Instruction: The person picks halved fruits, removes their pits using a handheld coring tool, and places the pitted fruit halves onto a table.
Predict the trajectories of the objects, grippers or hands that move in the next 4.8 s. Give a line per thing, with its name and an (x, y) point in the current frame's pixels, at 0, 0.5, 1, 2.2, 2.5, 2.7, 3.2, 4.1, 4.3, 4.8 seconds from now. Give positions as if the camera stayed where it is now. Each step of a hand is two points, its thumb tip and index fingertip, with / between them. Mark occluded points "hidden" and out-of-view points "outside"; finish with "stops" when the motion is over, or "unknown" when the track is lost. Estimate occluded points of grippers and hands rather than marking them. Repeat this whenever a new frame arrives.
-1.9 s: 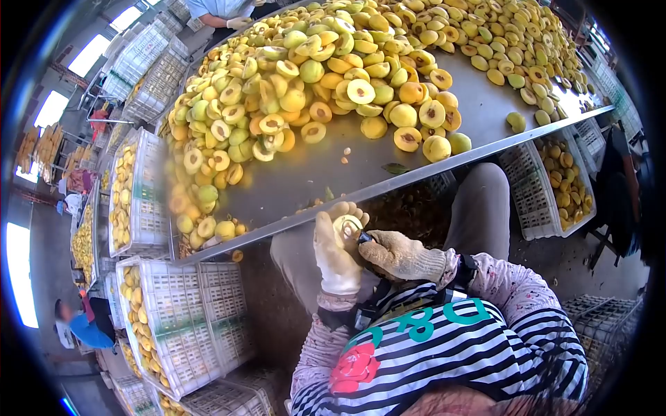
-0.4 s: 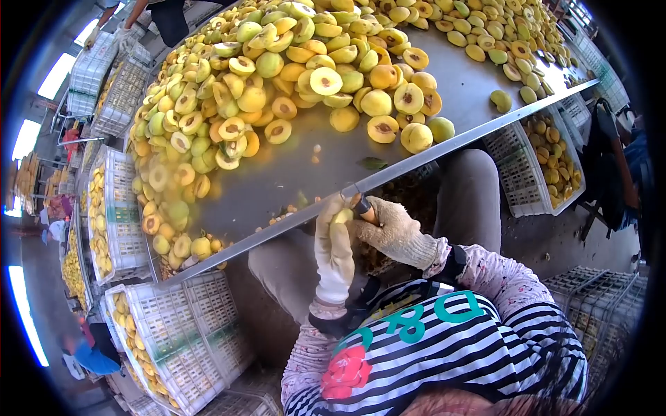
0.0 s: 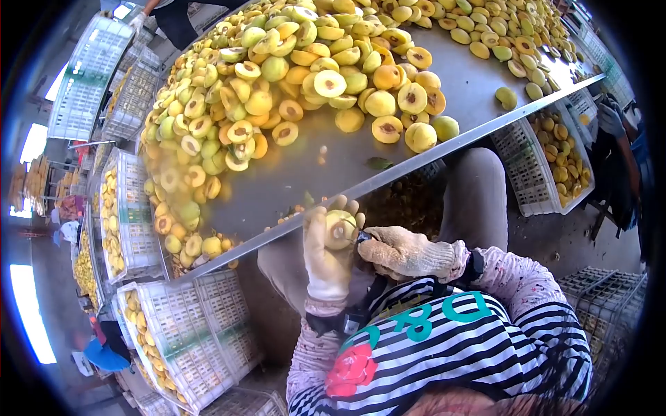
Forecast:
black-handled metal coring tool: (361, 237) (360, 230) (358, 235) (347, 248) (342, 256) (344, 271) (344, 238) (299, 273) (308, 290) (395, 233)
yellow-green peach half: (339, 229) (347, 215) (342, 218) (336, 235) (333, 240) (335, 256) (296, 283) hidden hidden hidden
left hand: (311, 214)/(327, 201) (325, 201)/(340, 194) (322, 195)/(352, 202) (325, 213)/(345, 227) (315, 208)/(335, 233) (326, 221)/(345, 252) (279, 280)/(286, 260) (321, 403)/(320, 408) (288, 401)/(288, 400) (345, 182)/(336, 166)
right hand: (361, 247)/(366, 261) (357, 240)/(362, 252) (355, 249)/(360, 258) (344, 259)/(370, 273) (348, 254)/(364, 279) (344, 275)/(364, 292) (351, 239)/(362, 270) (308, 273)/(311, 293) (316, 306)/(318, 302) (397, 244)/(395, 220)

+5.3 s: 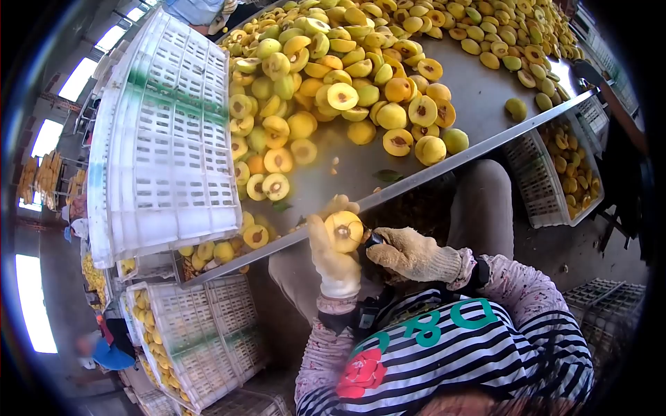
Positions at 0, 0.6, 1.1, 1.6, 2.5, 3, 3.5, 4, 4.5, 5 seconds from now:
black-handled metal coring tool: (373, 239) (360, 255) (370, 242) (367, 252) (372, 248) (363, 252) (356, 264) (370, 252) (365, 273) (355, 305)
yellow-orange peach half: (342, 231) (339, 242) (350, 237) (352, 244) (359, 239) (344, 245) (353, 249) (368, 240) (354, 260) (355, 279)
left hand: (306, 218)/(333, 200) (313, 232)/(341, 221) (327, 225)/(344, 214) (326, 224)/(351, 209) (345, 216)/(364, 219) (323, 239)/(339, 211) (331, 228)/(335, 205) (355, 207)/(368, 189) (342, 236)/(351, 215) (335, 247)/(357, 227)
right hand: (370, 253)/(374, 256) (356, 272)/(360, 274) (364, 258)/(368, 246) (361, 264)/(369, 267) (374, 260)/(379, 243) (356, 266)/(374, 279) (360, 266)/(378, 290) (372, 252)/(382, 278) (376, 260)/(382, 291) (369, 293)/(382, 323)

